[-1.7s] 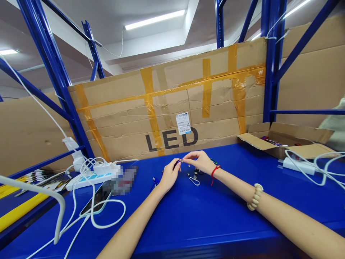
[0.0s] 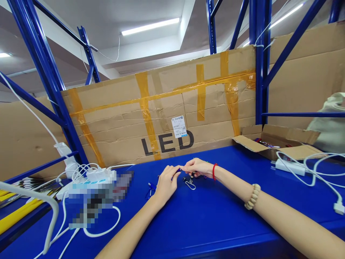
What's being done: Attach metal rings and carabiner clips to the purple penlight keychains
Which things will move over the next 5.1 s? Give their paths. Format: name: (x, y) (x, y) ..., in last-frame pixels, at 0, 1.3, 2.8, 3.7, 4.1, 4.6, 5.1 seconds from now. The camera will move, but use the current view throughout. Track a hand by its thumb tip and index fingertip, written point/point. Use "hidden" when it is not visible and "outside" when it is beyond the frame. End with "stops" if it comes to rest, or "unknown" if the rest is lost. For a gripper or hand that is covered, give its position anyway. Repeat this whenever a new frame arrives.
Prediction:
right hand: (179, 169)/(185, 172) (179, 168)/(181, 167) (179, 167)/(180, 165) (182, 173)/(184, 171) (181, 170)/(182, 171) (178, 168)/(184, 173) (178, 167)/(179, 164)

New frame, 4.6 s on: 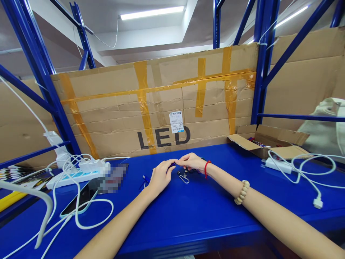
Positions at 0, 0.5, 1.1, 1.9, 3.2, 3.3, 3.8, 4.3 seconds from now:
left hand: (173, 166)/(177, 162) (171, 162)/(175, 162) (174, 167)/(177, 171) (174, 169)/(178, 168) (176, 166)/(175, 163) stops
right hand: (173, 162)/(179, 167) (174, 161)/(174, 158) (175, 166)/(177, 164) (175, 168)/(178, 167) (175, 164)/(176, 163) (175, 164)/(176, 163) (179, 163)/(180, 162) (177, 170)/(178, 169)

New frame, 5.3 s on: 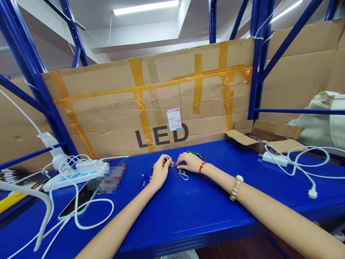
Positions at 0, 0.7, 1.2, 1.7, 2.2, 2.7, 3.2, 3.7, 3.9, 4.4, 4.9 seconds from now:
purple penlight keychain: (165, 161) (166, 159) (167, 160) (169, 164) (169, 165) (171, 166) (173, 166) (170, 162) (168, 161) (169, 163) (171, 166)
small metal ring: (175, 165) (175, 165) (175, 164) (176, 157) (174, 161) (176, 162) (179, 163) (175, 158) (172, 158) (175, 158) (176, 162)
left hand: (172, 159)/(172, 160) (175, 159)/(171, 158) (175, 160)/(171, 157) (176, 162)/(178, 164) (177, 163)/(179, 163) (177, 164)/(175, 166) (179, 166)/(176, 169) (174, 162)/(178, 159) (173, 160)/(177, 158) (175, 160)/(177, 159) (177, 165)/(176, 168)
right hand: (177, 168)/(176, 166) (176, 170)/(178, 168) (176, 167)/(176, 165) (174, 157)/(175, 157) (175, 163)/(179, 161) (177, 162)/(177, 162) (178, 165)/(183, 165) (172, 158)/(177, 161) (172, 157)/(177, 161) (177, 160)/(176, 158) (177, 163)/(178, 163)

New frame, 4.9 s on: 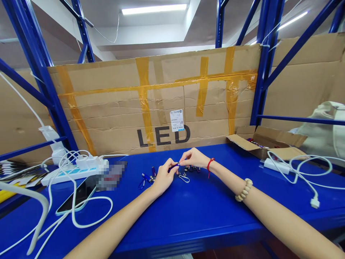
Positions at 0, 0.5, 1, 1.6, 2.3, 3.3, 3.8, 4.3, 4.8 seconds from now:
left hand: (179, 166)/(177, 169) (175, 164)/(175, 165) (178, 164)/(177, 165) (180, 170)/(186, 166) (178, 160)/(179, 159) (182, 163)/(178, 167) (176, 163)/(180, 160) (174, 160)/(177, 162) (176, 164)/(178, 170)
right hand: (179, 164)/(179, 164) (176, 163)/(178, 163) (177, 164)/(182, 166) (180, 169)/(184, 171) (177, 160)/(176, 158) (180, 163)/(182, 164) (175, 163)/(178, 165) (176, 160)/(176, 158) (178, 165)/(178, 162)

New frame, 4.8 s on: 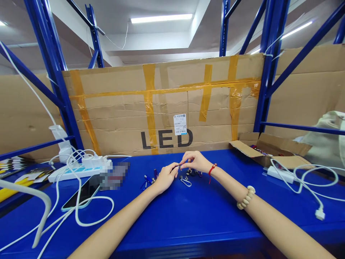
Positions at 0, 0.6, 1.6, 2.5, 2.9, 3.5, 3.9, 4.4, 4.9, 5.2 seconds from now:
purple penlight keychain: (175, 168) (177, 170) (173, 169) (170, 166) (168, 162) stops
small metal ring: (180, 165) (181, 169) (179, 167) (176, 163) (172, 159) (167, 159) stops
purple carabiner clip: hidden hidden hidden hidden hidden (193, 169) (183, 161) (180, 163) stops
left hand: (179, 167)/(180, 173) (179, 170)/(182, 175) (177, 169)/(182, 167) (178, 164)/(177, 165) (174, 158)/(173, 162) (177, 160)/(171, 167) (180, 162)/(171, 167) (176, 160)/(169, 165) stops
right hand: (180, 168)/(180, 165) (180, 171)/(182, 170) (178, 169)/(181, 169) (188, 163)/(191, 164) (196, 174)/(195, 170) (195, 172)/(194, 171) (179, 160)/(176, 162) (175, 166)/(171, 166) (175, 170)/(176, 169) (177, 165)/(179, 170)

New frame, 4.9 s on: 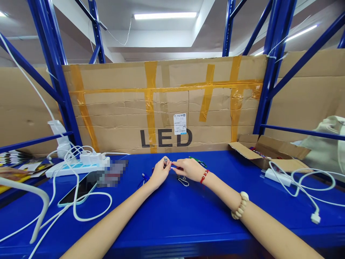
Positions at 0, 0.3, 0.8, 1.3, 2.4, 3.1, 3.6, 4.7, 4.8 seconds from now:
purple penlight keychain: (165, 164) (166, 163) (169, 167) (172, 160) (170, 166) hidden hidden hidden hidden
small metal ring: (165, 159) (166, 158) (169, 158) (175, 158) (175, 164) hidden hidden hidden hidden
purple carabiner clip: (176, 167) (177, 165) (179, 156) (178, 155) (178, 163) hidden hidden hidden hidden
second purple penlight keychain: hidden hidden (154, 171) (154, 171) (154, 171) (154, 171) hidden (168, 161) (170, 164)
left hand: (172, 161)/(167, 166) (174, 160)/(168, 164) (169, 153)/(172, 164) (177, 159)/(176, 163) (176, 165)/(173, 163) (172, 166)/(171, 161) (162, 169)/(156, 168) (170, 163)/(171, 162) (172, 165)/(172, 164)
right hand: (174, 169)/(174, 169) (175, 164)/(177, 169) (179, 155)/(177, 157) (178, 155)/(174, 155) (173, 167)/(171, 164) (196, 163)/(194, 157) (196, 160)/(194, 157) (184, 169)/(183, 167) (183, 169)/(181, 165)

